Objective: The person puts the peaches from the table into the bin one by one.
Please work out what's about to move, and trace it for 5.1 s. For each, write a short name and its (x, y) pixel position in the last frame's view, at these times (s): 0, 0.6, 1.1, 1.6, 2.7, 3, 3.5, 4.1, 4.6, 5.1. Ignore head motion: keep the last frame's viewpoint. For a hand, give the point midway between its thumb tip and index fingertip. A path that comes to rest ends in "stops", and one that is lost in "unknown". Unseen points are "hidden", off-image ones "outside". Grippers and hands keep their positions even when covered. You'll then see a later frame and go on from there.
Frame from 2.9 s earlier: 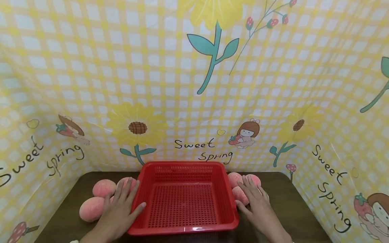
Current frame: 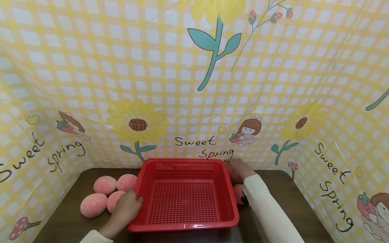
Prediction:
pink peach: (232, 171) (232, 163) (228, 159) (217, 158) (195, 160) (190, 161) (179, 163) (169, 168) (163, 172) (159, 176)
right hand: (220, 169) (225, 163) (217, 157) (207, 156) (185, 160) (180, 161) (170, 163) (161, 167) (155, 171) (151, 175)

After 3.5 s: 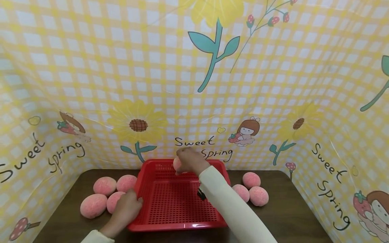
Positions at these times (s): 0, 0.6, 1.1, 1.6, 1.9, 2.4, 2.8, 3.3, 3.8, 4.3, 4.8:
pink peach: (179, 163) (169, 168) (163, 172) (159, 177) (156, 179) (156, 183) (156, 183) (156, 183) (159, 181) stops
right hand: (170, 163) (161, 167) (155, 171) (151, 175) (150, 179) (149, 178) (150, 182) (149, 181) (156, 173) (195, 166) (226, 183)

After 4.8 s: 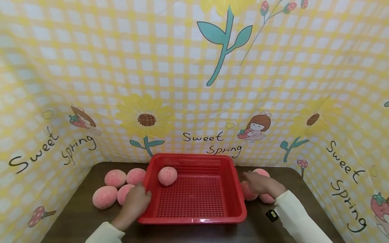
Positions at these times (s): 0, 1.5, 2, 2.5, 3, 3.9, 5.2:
pink peach: (249, 190) (248, 167) (237, 162) (221, 159) (210, 159) (186, 172) (185, 176)
right hand: (234, 180) (237, 166) (227, 159) (211, 157) (200, 158) (178, 171) (176, 171)

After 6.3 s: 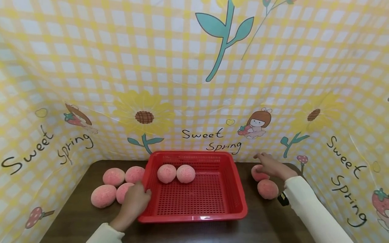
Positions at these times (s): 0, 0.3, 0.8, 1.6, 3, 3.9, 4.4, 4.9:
pink peach: (260, 173) (259, 173) (259, 173) (258, 173) (246, 157) (228, 154) (211, 163) (204, 166)
right hand: (246, 163) (249, 169) (246, 175) (246, 175) (234, 156) (217, 153) (202, 161) (195, 166)

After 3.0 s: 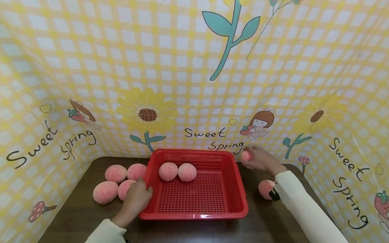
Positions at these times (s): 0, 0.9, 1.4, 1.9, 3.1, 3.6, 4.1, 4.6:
pink peach: (248, 157) (230, 154) (213, 162) (206, 165) (204, 173) stops
right hand: (236, 155) (219, 152) (203, 160) (197, 165) (194, 170) (193, 170) (199, 167) (226, 157)

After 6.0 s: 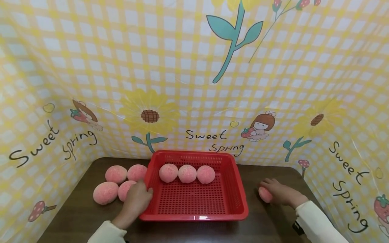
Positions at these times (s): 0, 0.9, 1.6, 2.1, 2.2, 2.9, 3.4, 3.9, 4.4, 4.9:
pink peach: (266, 194) (264, 185) (235, 165) (196, 165) (187, 169) (172, 179) (170, 185) (170, 188) stops
right hand: (256, 193) (253, 185) (224, 165) (189, 166) (180, 169) (165, 177) (164, 183) (163, 185) (162, 187) (163, 189)

